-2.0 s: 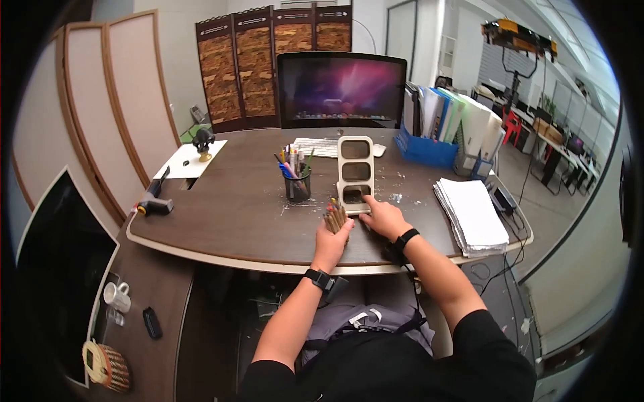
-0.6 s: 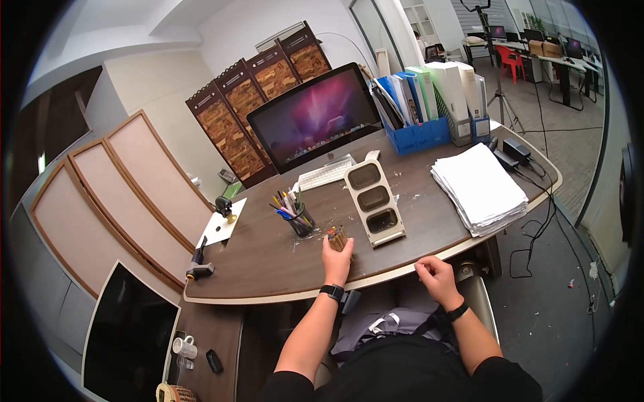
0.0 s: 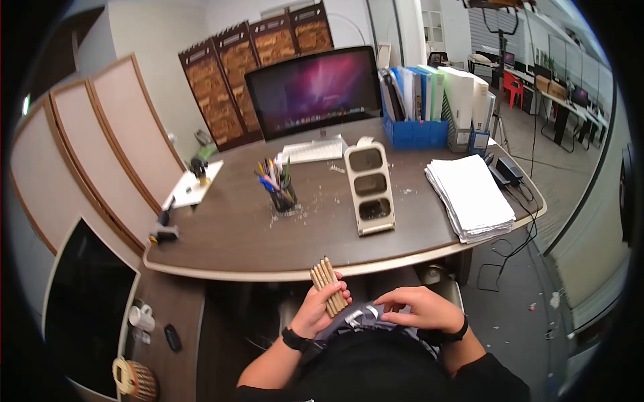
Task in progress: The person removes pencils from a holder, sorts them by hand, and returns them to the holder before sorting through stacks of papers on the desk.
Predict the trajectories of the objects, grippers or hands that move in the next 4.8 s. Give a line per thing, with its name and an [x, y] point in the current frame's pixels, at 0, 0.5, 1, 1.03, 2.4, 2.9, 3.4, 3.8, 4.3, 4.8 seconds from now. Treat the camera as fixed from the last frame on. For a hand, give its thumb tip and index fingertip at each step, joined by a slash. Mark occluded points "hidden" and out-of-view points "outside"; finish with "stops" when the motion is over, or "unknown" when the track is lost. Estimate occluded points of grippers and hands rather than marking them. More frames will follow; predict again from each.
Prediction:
bundle of wooden colored pencils: [329, 286] [331, 303] [323, 299] [325, 299] [346, 239] stops
left hand: [338, 284]/[338, 276] [330, 292]/[339, 290] [324, 292]/[331, 285] [325, 292]/[332, 286] [351, 233]/[356, 229] [350, 226]/[351, 221] [343, 223]/[345, 220] stops
right hand: [385, 319]/[380, 303] [334, 327]/[330, 299] [339, 318]/[333, 283] [339, 318]/[332, 282] [356, 253]/[355, 241] [377, 220]/[378, 213] [361, 236]/[363, 228] [367, 231]/[367, 230] [363, 236]/[362, 231] [400, 215]/[397, 212]

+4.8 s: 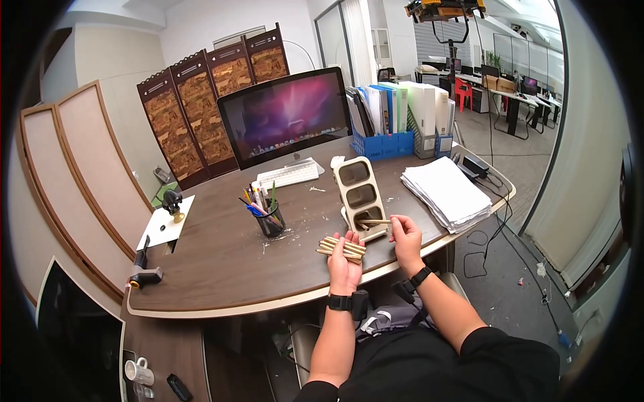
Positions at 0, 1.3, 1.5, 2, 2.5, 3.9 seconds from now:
right hand: [393, 219]/[389, 217] [396, 219]/[392, 219] [385, 225]/[387, 217] [362, 250]/[361, 241] [400, 219]/[399, 217] [392, 225]/[389, 222]

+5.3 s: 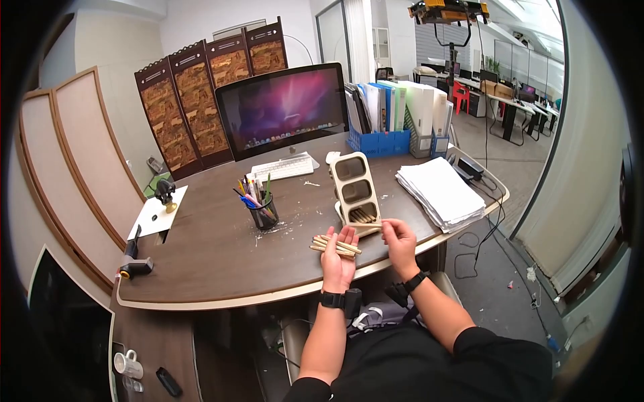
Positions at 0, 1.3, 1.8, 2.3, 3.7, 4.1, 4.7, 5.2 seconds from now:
single wooden pencil: hidden [375, 197] [358, 197] [358, 197] hidden hidden hidden hidden
right hand: [383, 226]/[381, 223] [391, 200]/[390, 196] [356, 253]/[355, 246] [379, 224]/[378, 220] [361, 228]/[361, 218] [360, 249]/[357, 241] [368, 206]/[369, 193] [357, 260]/[351, 248]

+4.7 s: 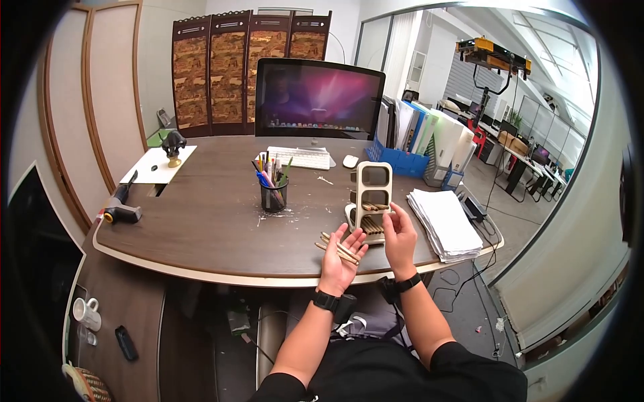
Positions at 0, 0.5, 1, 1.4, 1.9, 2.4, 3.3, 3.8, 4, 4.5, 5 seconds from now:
bundle of wooden colored pencils: [339, 249] [343, 250] [344, 252] [343, 252] [343, 252] [344, 252] [341, 249] [372, 224] [372, 224] [372, 224] [372, 215]
single wooden pencil: hidden hidden [396, 214] [378, 204] [371, 207] [370, 207] hidden hidden hidden hidden hidden
single wooden pencil: hidden hidden hidden hidden hidden hidden hidden [339, 251] [336, 251] [382, 202] hidden
left hand: [331, 232]/[345, 224] [337, 231]/[354, 225] [337, 233]/[353, 225] [336, 232]/[353, 225] [336, 233]/[353, 226] [336, 233]/[353, 225] [331, 231]/[354, 225] [328, 233]/[353, 225] [329, 234]/[353, 226] [337, 233]/[356, 230] [360, 221]/[347, 209]
right hand: [386, 216]/[390, 205] [361, 266]/[357, 253] [416, 226]/[413, 221] [384, 204]/[385, 198] [379, 212]/[375, 204] [377, 210]/[374, 202] [362, 252]/[358, 243] [396, 211]/[398, 199] [358, 266]/[353, 254] [397, 207]/[397, 200] [387, 230]/[387, 223]

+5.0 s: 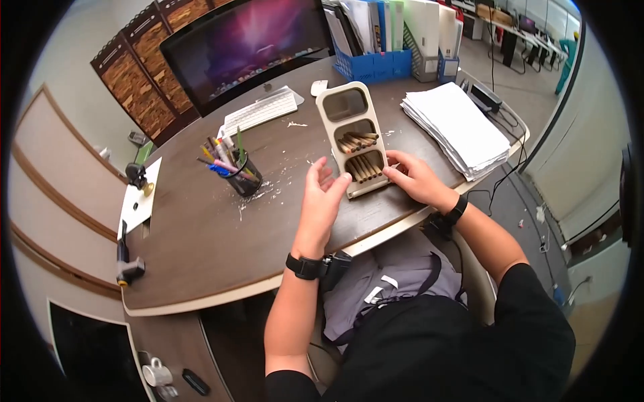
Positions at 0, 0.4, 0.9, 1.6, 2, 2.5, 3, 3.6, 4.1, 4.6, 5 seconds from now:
beige three-compartment pencil holder: [354, 138] [325, 105] [322, 104] [322, 106] stops
bundle of wooden colored pencils: [361, 156] [332, 118] [330, 121] [328, 126] [328, 110] [325, 107] [322, 105] [307, 148] [299, 162] [308, 166] [308, 167]
left hand: [346, 174]/[327, 160] [329, 138]/[316, 126] [318, 146]/[311, 138] [302, 151]/[293, 134] [313, 148]/[307, 127] [315, 153]/[306, 133] [309, 156]/[300, 133] [302, 144]/[314, 148] [297, 148]/[302, 147] [306, 152]/[311, 156] [307, 154]/[312, 159]
right hand: [387, 168]/[385, 156] [352, 128]/[351, 120] [350, 131]/[351, 124] [352, 120]/[352, 107] [334, 112]/[332, 95] [326, 124]/[321, 110] [332, 117]/[326, 105] [336, 168]/[325, 161] [338, 158]/[328, 135] [334, 148]/[329, 138] [333, 141]/[329, 131]

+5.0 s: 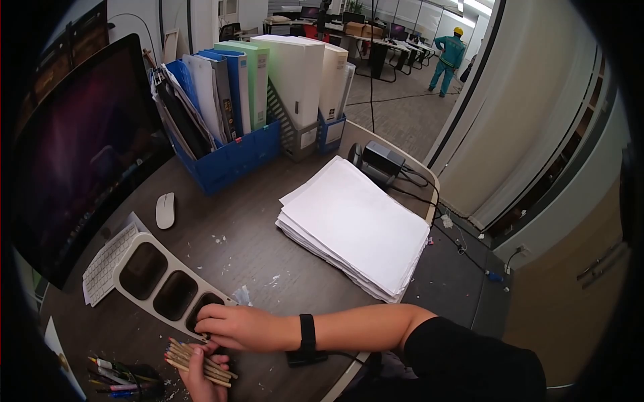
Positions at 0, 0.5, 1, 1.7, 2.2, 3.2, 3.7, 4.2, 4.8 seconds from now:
bundle of wooden colored pencils: [201, 363] [202, 362] [200, 361] [205, 352] [218, 370] [217, 365] [219, 366] [213, 361] [213, 365]
yellow-tipped wooden pencil: hidden hidden hidden hidden hidden [226, 360] [218, 359] [203, 319] [202, 314]
left hand: [191, 348]/[199, 348] [193, 347]/[199, 347] [192, 347]/[199, 344] [216, 361]/[217, 346] [235, 364]/[212, 348] [245, 365]/[218, 340] [234, 359]/[217, 343] [227, 354]/[219, 344] [229, 357]/[221, 348]
right hand: [215, 341]/[203, 331] [214, 338]/[200, 328] [217, 338]/[205, 328] [258, 399]/[251, 388] [227, 373]/[211, 352] [231, 368]/[208, 357] [228, 362]/[210, 356] [225, 324]/[209, 317] [225, 356]/[212, 343]

